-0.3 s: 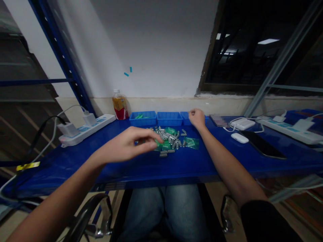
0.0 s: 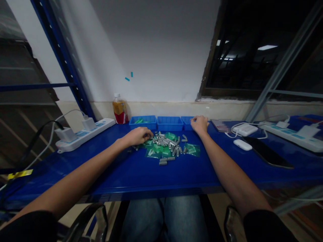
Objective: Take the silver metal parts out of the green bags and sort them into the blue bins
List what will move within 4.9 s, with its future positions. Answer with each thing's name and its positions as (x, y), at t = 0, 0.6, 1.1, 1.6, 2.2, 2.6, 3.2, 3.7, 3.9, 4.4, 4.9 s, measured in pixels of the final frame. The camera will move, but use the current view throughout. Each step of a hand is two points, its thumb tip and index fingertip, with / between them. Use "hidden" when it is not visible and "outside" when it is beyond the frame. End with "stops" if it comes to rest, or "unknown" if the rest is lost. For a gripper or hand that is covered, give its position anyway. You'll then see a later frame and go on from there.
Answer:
small silver metal part: hidden (154, 133) (155, 133) (156, 132) (156, 132) (156, 131) (182, 117) (192, 121) hidden hidden hidden
left hand: (150, 137)/(153, 135) (155, 134)/(157, 134) (155, 133)/(154, 129) (156, 135)/(155, 133) (156, 135)/(157, 130) (154, 133)/(156, 134) (151, 139)/(155, 139) (154, 141)/(154, 141) (153, 138)/(153, 138) (154, 134)/(154, 130) (156, 134)/(156, 131)
right hand: (193, 119)/(193, 121) (165, 128)/(164, 126) (157, 137)/(157, 135) (159, 134)/(156, 135) (158, 132)/(158, 134) (157, 134)/(156, 132) (181, 119)/(182, 121) (192, 121)/(192, 122) (192, 121)/(193, 122) (160, 134)/(160, 131) (156, 138)/(156, 136)

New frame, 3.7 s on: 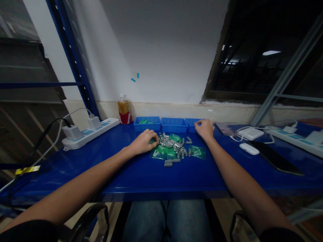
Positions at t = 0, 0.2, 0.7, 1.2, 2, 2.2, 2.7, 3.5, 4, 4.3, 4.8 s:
small silver metal part: hidden (157, 137) (158, 134) (160, 134) (160, 133) (160, 134) (160, 132) (161, 133) (160, 133) (188, 120) hidden
left hand: (158, 143)/(158, 142) (157, 139)/(157, 139) (159, 135)/(158, 131) (160, 135)/(160, 133) (159, 135)/(160, 136) (160, 136)/(160, 139) (159, 136)/(161, 133) (160, 137)/(162, 134) (158, 133)/(159, 137) (140, 133)/(144, 133) (135, 136)/(139, 137)
right hand: (196, 123)/(196, 124) (196, 123)/(196, 124) (165, 135)/(164, 133) (161, 139)/(160, 137) (161, 137)/(159, 133) (161, 137)/(159, 135) (161, 134)/(162, 136) (162, 133)/(163, 137) (162, 134)/(161, 133) (187, 120)/(188, 123) (197, 124)/(198, 125)

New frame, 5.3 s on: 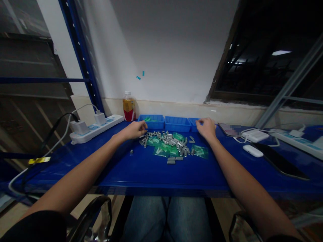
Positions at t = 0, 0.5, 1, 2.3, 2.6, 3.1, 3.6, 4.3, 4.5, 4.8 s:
small silver metal part: (146, 130) (160, 134) (161, 135) (162, 132) (162, 131) (199, 120) (199, 124) hidden hidden hidden
left hand: (145, 131)/(146, 130) (160, 136)/(159, 132) (161, 136)/(160, 134) (162, 135)/(162, 134) (161, 132)/(161, 134) (142, 138)/(141, 137) (147, 130)/(148, 130) (153, 132)/(154, 133) (154, 132)/(155, 133) (159, 131)/(158, 132)
right hand: (196, 121)/(197, 123) (161, 139)/(160, 136) (162, 138)/(162, 137) (163, 134)/(164, 135) (163, 135)/(161, 133) (198, 120)/(199, 122) (199, 124)/(200, 125) (199, 124)/(200, 125) (198, 123)/(199, 124) (170, 131)/(171, 127)

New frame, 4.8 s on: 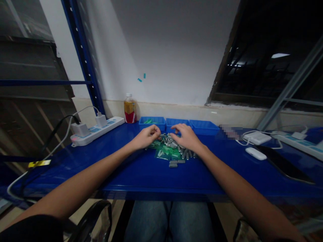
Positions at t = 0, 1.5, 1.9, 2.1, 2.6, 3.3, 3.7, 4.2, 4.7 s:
left hand: (161, 133)/(159, 134) (163, 138)/(164, 136) (163, 134)/(162, 137) (164, 137)/(165, 131) (163, 134)/(163, 136) (163, 133)/(162, 137) (164, 136)/(164, 134) (160, 131)/(161, 128) (164, 135)/(164, 136)
right hand: (172, 134)/(172, 130) (165, 136)/(166, 139) (165, 137)/(165, 136) (167, 134)/(167, 136) (166, 136)/(165, 135) (165, 136)/(165, 135) (166, 135)/(167, 137) (168, 133)/(168, 135) (165, 136)/(165, 135)

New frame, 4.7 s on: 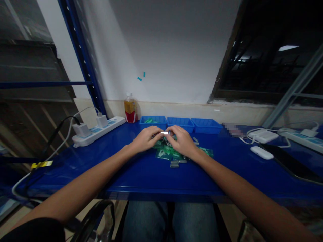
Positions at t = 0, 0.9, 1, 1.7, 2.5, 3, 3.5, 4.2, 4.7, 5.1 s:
small silver metal part: (165, 133) (187, 123) (188, 124) hidden hidden hidden hidden hidden hidden hidden
small silver metal part: hidden hidden hidden (148, 131) (163, 135) (163, 135) (164, 134) stops
left hand: (164, 135)/(164, 136) (149, 137)/(151, 136) (148, 137)/(150, 136) (147, 135)/(148, 133) (164, 137)/(165, 134) (162, 133)/(159, 139) (163, 136)/(164, 136) (163, 137)/(165, 132) (163, 134)/(163, 135) (163, 133)/(163, 133)
right hand: (165, 135)/(166, 135) (189, 124)/(188, 123) (189, 125)/(189, 124) (189, 124)/(189, 125) (166, 134)/(166, 137) (164, 138)/(164, 135) (164, 137)/(165, 134) (167, 134)/(168, 139) (166, 136)/(165, 135) (165, 137)/(165, 133)

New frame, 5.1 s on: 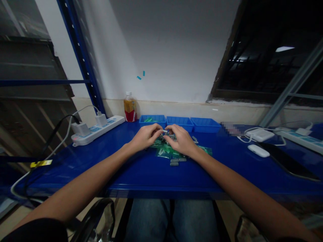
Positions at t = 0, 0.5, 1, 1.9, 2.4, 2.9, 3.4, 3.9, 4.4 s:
small silver metal part: (165, 131) (188, 121) (190, 122) hidden hidden hidden hidden hidden hidden
small silver metal part: hidden hidden hidden (160, 133) (162, 138) (165, 134) stops
left hand: (163, 132)/(163, 132) (149, 144)/(148, 140) (145, 139)/(148, 140) (160, 134)/(160, 126) (163, 142)/(165, 131) (166, 137)/(163, 133) (166, 138)/(166, 133) stops
right hand: (165, 136)/(165, 132) (188, 122)/(188, 123) (191, 124)/(192, 124) (172, 131)/(171, 128) (164, 141)/(162, 140) (166, 137)/(166, 136) (167, 133)/(167, 137) (168, 135)/(166, 134) (168, 133)/(167, 138)

